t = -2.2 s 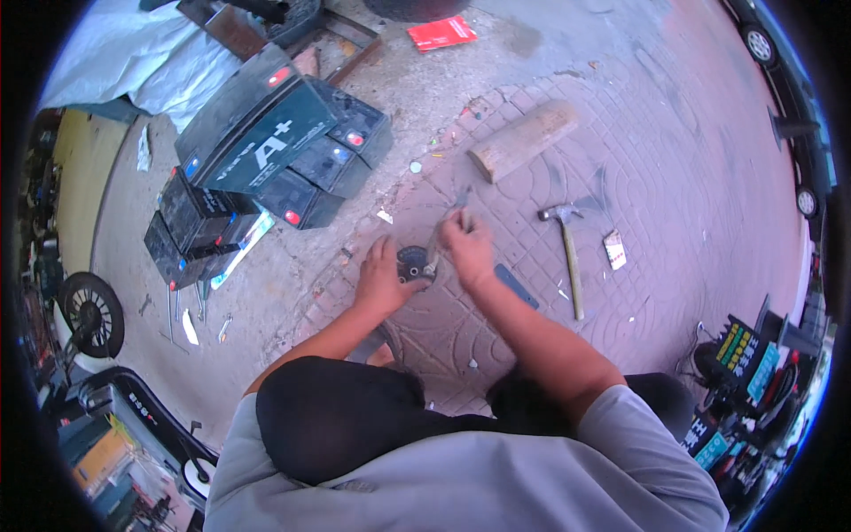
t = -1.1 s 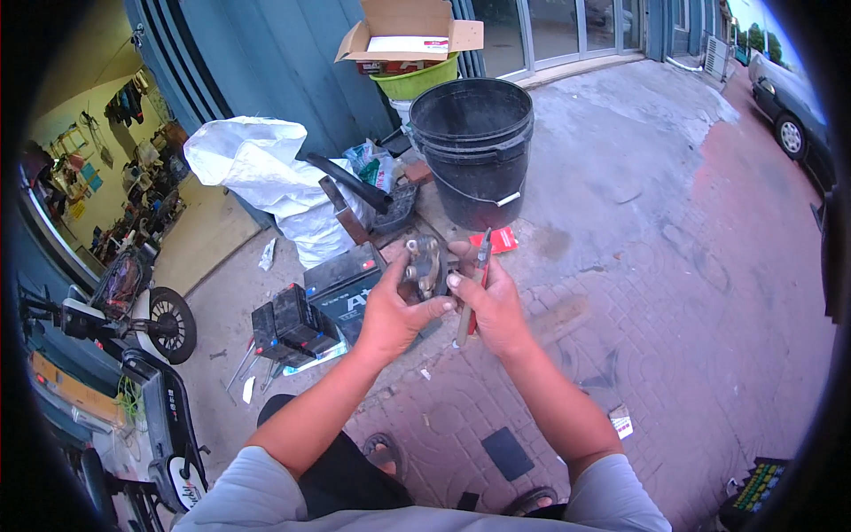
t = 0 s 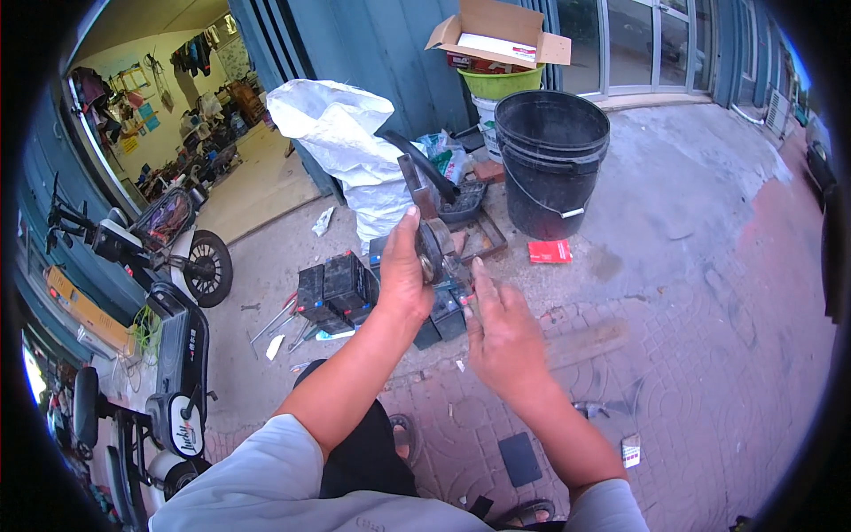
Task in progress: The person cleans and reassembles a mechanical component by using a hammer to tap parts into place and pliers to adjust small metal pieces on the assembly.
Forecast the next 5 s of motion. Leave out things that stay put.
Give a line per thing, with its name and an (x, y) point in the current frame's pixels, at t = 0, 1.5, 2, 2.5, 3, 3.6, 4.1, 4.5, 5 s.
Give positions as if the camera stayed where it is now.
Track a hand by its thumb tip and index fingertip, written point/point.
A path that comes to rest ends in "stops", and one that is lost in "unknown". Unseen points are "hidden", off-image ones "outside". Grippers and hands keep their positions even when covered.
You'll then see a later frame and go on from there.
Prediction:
round black drum brake plate with brass lever: (433, 250) (431, 248) (427, 247) (427, 254) (463, 264) (501, 271) (509, 276) (506, 284) (481, 280)
pliers with worn red handles: (465, 295) (470, 305) (463, 311) (494, 283) (522, 259) (552, 254) (555, 255) (564, 252) (552, 278)
left hand: (412, 211)/(429, 220) (413, 214)/(411, 223) (408, 213)/(407, 213) (402, 223)/(428, 230) (444, 243)/(468, 243) (494, 288)/(481, 251) (513, 308)/(487, 249) (498, 286)/(497, 262) (461, 283)/(474, 240)
right hand: (479, 316)/(488, 262) (467, 321)/(480, 302) (454, 327)/(462, 319) (481, 302)/(493, 285) (487, 270)/(499, 252) (539, 257)/(531, 256) (544, 256)/(530, 256) (537, 261)/(540, 255) (491, 312)/(520, 265)

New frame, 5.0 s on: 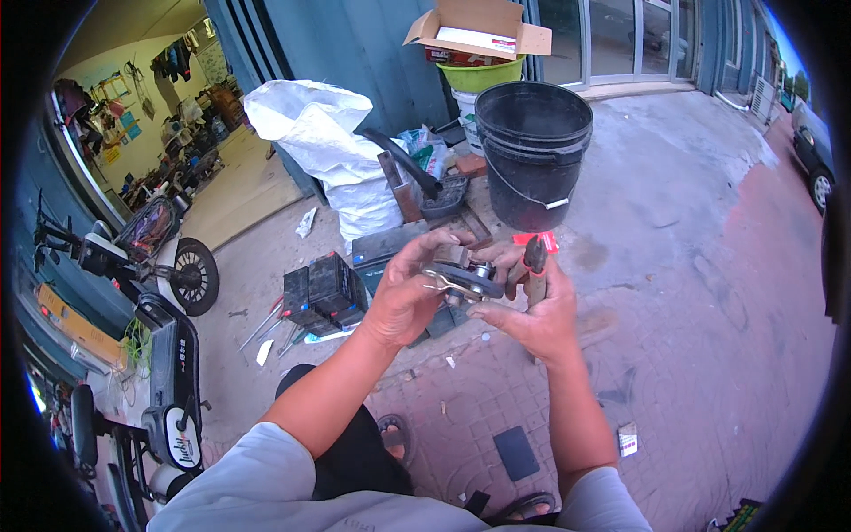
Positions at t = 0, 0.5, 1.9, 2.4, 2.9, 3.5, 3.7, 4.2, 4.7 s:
round black drum brake plate with brass lever: (461, 278) (455, 273) (469, 259) (471, 267) (475, 264) (480, 271) (490, 265) (490, 281) (473, 282)
pliers with worn red handles: (535, 273) (532, 274) (529, 253) (529, 260) (547, 244) (550, 243) (560, 241) (525, 259) (504, 274)
left hand: (440, 281)/(452, 237) (429, 281)/(441, 233) (444, 253)/(468, 241) (481, 283)/(461, 240) (482, 290)/(468, 239) (476, 286)/(453, 244) (478, 298)/(470, 243) (487, 300)/(466, 247) (488, 301)/(460, 253)
right hand: (473, 310)/(501, 260) (481, 295)/(512, 259) (508, 260)/(507, 255) (510, 263)/(506, 258) (517, 256)/(521, 239) (523, 252)/(529, 235) (531, 244)/(538, 231) (514, 263)/(507, 260) (496, 272)/(484, 274)

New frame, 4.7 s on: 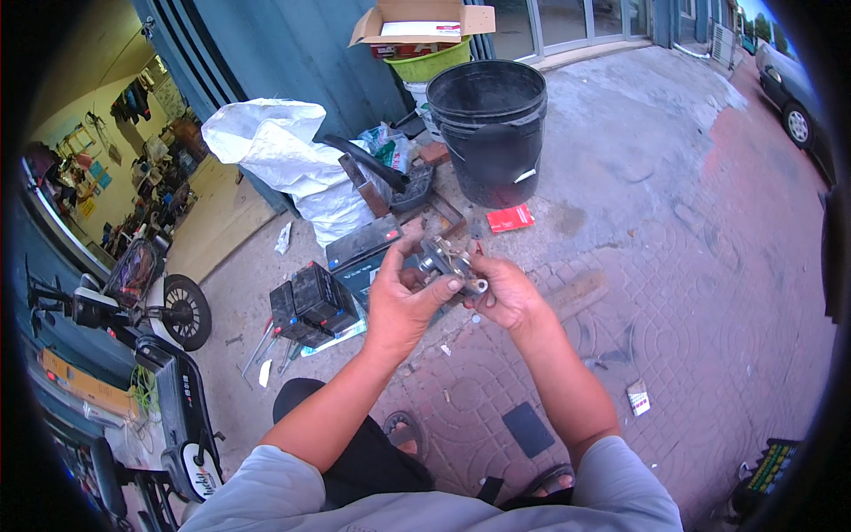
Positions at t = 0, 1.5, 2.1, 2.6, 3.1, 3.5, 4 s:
round black drum brake plate with brass lever: (444, 265) (360, 263) (365, 264) (364, 263) (357, 265) (355, 265) (343, 264)
pliers with worn red handles: (476, 251) (404, 337) (408, 323) (409, 325) (402, 327) (397, 327) (402, 342)
left hand: (459, 280)/(426, 238) (328, 217)/(344, 226) (332, 219)/(349, 231) (331, 218)/(350, 233) (319, 223)/(340, 234) (318, 222)/(340, 234) (315, 216)/(333, 235)
right hand: (467, 252)/(456, 255) (410, 351)/(388, 355) (410, 334)/(393, 343) (403, 335)/(401, 360) (392, 335)/(394, 361) (385, 336)/(386, 359) (398, 360)/(384, 364)

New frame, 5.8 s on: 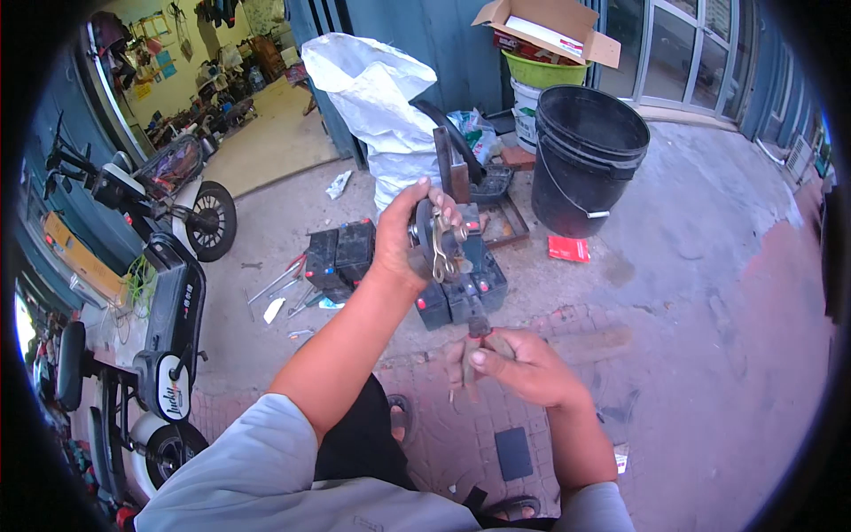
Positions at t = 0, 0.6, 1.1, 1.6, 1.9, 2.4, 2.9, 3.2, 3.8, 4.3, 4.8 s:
round black drum brake plate with brass lever: (429, 238) (503, 270) (513, 277) (507, 260) (507, 267) (497, 238) (497, 221) (489, 232) (479, 238) (482, 243) (487, 250)
pliers with worn red handles: (479, 339) (563, 269) (578, 258) (573, 254) (577, 258) (584, 259) (558, 266) (522, 288) (483, 315) (485, 316) (486, 322)
left hand: (421, 178)/(432, 204) (490, 218)/(520, 223) (507, 240)/(526, 251) (488, 229)/(512, 235) (494, 240)/(512, 242) (476, 217)/(493, 218) (495, 228)/(493, 199) (467, 195)/(507, 218) (468, 190)/(495, 217) (480, 199)/(496, 221) (501, 213)/(500, 215)
right hand: (473, 343)/(459, 353) (533, 279)/(534, 274) (547, 271)/(549, 258) (548, 264)/(543, 252) (556, 261)/(547, 252) (553, 264)/(549, 243) (530, 274)/(527, 263) (512, 300)/(496, 284) (479, 330)/(458, 323) (477, 324)/(466, 332) (465, 330)/(461, 348)

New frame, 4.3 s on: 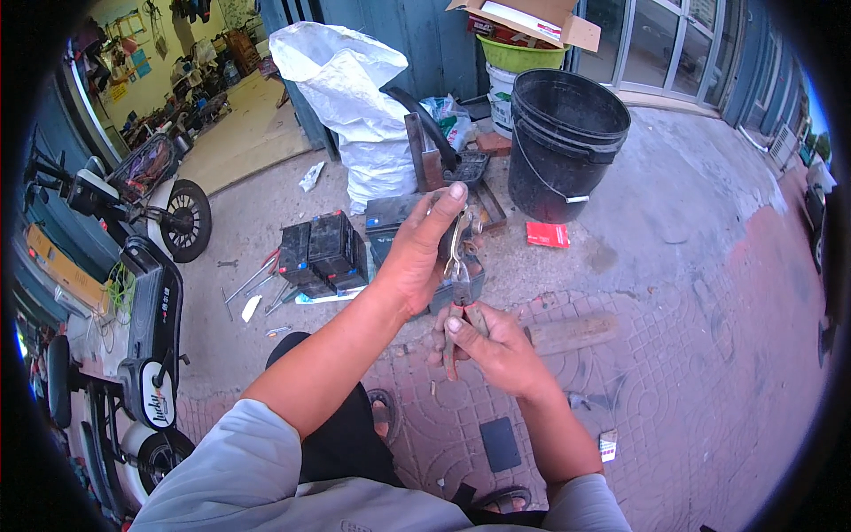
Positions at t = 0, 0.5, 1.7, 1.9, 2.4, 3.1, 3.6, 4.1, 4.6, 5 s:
round black drum brake plate with brass lever: (455, 233) (460, 240) (461, 229) (456, 226) (475, 242) (522, 249) (521, 260) (511, 253) stops
pliers with worn red handles: (460, 310) (461, 316) (468, 309) (467, 313) (495, 290) (577, 259) (582, 254) (572, 254) stops
left hand: (450, 186)/(470, 209) (473, 201)/(474, 202) (450, 178)/(462, 201) (443, 177)/(460, 202) (457, 198)/(473, 210) (509, 265)/(510, 235) (517, 274)/(519, 251) (522, 285)/(494, 235) (507, 261)/(510, 257) (503, 260)/(513, 259)
right hand: (452, 319)/(441, 327) (440, 325)/(436, 344) (465, 337)/(436, 317) (463, 330)/(437, 322) (503, 269)/(480, 272) (560, 248)/(549, 248) (556, 250)/(551, 245) (551, 252)/(541, 244) stops

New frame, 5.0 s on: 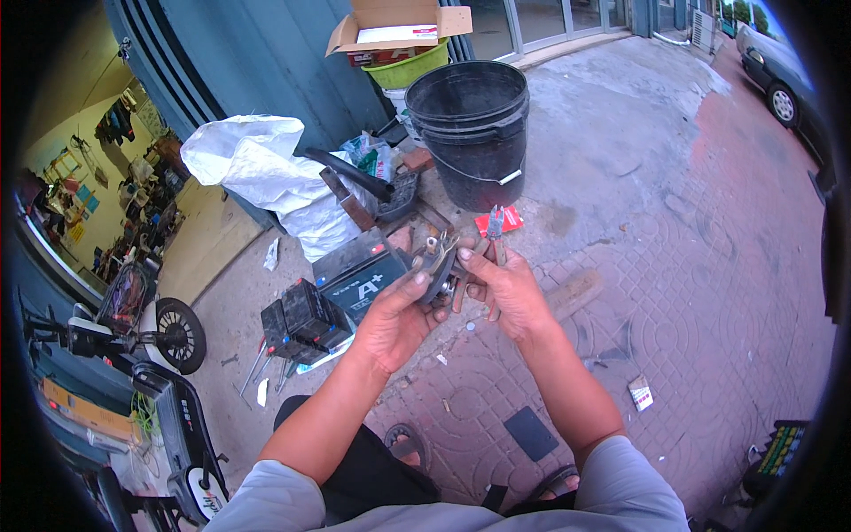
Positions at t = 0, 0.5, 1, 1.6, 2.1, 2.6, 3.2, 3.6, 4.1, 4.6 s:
round black drum brake plate with brass lever: (437, 267) (439, 271) (416, 270) (407, 277) (386, 279) (415, 274) (490, 331) (502, 327) stops
pliers with worn red handles: (491, 243) (494, 249) (468, 278) (452, 297) (445, 330) (473, 348) (503, 394) stops
claw hammer with wooden handle: (574, 369) (574, 369) (574, 369) (574, 369) (574, 369) (574, 369) (574, 369) (579, 375) (566, 365) (504, 296)
left hand: (422, 274)/(440, 268) (418, 259)/(437, 258) (371, 227)/(420, 249) (374, 226)/(403, 239) (360, 220)/(392, 241) (394, 246)/(406, 244) (487, 329)/(487, 324) (499, 333)/(496, 324) (506, 334)/(499, 324) (508, 335)/(500, 329)
right hand: (468, 251)/(464, 245) (472, 262)/(467, 251) (448, 289)/(445, 287) (448, 309)/(436, 310) (450, 346)/(436, 344) (472, 359)/(480, 363) (532, 393)/(534, 390) (584, 397)/(603, 384) (582, 391)/(589, 391) (544, 352)/(552, 341)

